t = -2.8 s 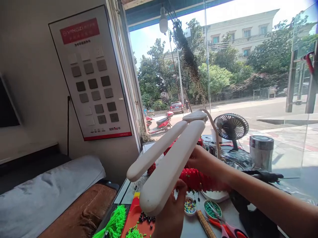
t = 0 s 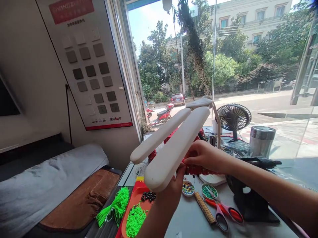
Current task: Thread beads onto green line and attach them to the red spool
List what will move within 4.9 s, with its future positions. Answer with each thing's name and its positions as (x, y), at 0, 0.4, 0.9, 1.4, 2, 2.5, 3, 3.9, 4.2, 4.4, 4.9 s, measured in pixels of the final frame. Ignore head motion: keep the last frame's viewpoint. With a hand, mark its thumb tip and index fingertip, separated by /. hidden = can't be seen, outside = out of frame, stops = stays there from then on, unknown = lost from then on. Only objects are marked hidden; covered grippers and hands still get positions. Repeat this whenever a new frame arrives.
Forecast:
red ribbed spool: (200, 167) (198, 168) (199, 168) (199, 168) (201, 165) (207, 164) (198, 166) (199, 165) (200, 165) (201, 165) (205, 165)
left hand: (184, 166)/(187, 167) (184, 167)/(187, 166) (184, 167)/(187, 167) (184, 167)/(188, 169) (183, 164)/(187, 165) (184, 165)/(186, 165) (181, 163)/(176, 157) (176, 174)/(178, 175) (183, 183)/(181, 183) (184, 186)/(181, 185) (183, 181)/(181, 183)
right hand: (184, 162)/(183, 163) (183, 162)/(182, 163) (184, 165)/(185, 167) (183, 163)/(180, 160) (191, 165)/(193, 172) (194, 171)/(189, 178) (200, 163)/(202, 167) (192, 149)/(188, 152) (191, 151)/(187, 152) (192, 152)/(187, 153) (197, 192)/(195, 200)

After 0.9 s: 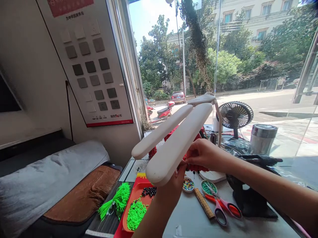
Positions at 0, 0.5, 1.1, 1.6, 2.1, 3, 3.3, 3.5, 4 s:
red ribbed spool: (200, 165) (199, 165) (201, 161) (207, 161) (198, 162) (200, 162) (201, 162) (201, 162) (205, 162)
left hand: (184, 164)/(187, 164) (184, 164)/(188, 166) (183, 161)/(187, 161) (184, 162)/(187, 162) (182, 160)/(177, 153) (177, 170)/(179, 171) (183, 179)/(182, 179) (185, 182)/(181, 181) (184, 177)/(181, 179)
right hand: (184, 162)/(186, 163) (184, 159)/(181, 156) (192, 162)/(194, 168) (194, 168)/(189, 175) (201, 160)/(203, 164) (193, 146)/(189, 149) (192, 148)/(187, 149) (193, 148)/(188, 150) (197, 188)/(195, 196)

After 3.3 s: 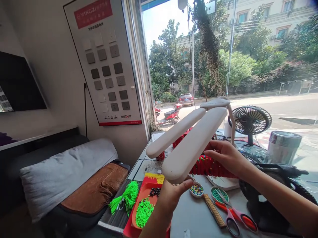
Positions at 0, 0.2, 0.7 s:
right hand: (204, 151)/(199, 151) (204, 151)/(199, 153) (207, 192)/(205, 199)

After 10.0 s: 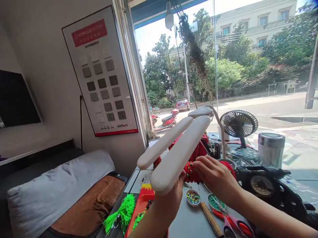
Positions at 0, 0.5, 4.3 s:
left hand: (184, 171)/(185, 174) (184, 180)/(186, 179) (183, 179)/(186, 177)
right hand: (198, 167)/(193, 169) (202, 162)/(201, 167) unknown

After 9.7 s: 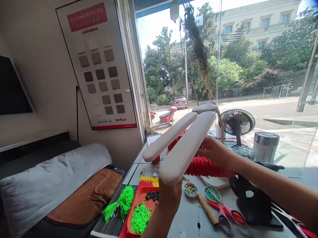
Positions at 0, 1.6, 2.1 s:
left hand: (181, 170)/(177, 162) (203, 183)/(199, 177) (201, 182)/(198, 174)
right hand: (193, 146)/(192, 149) (186, 140)/(186, 139) (180, 143)/(179, 142)

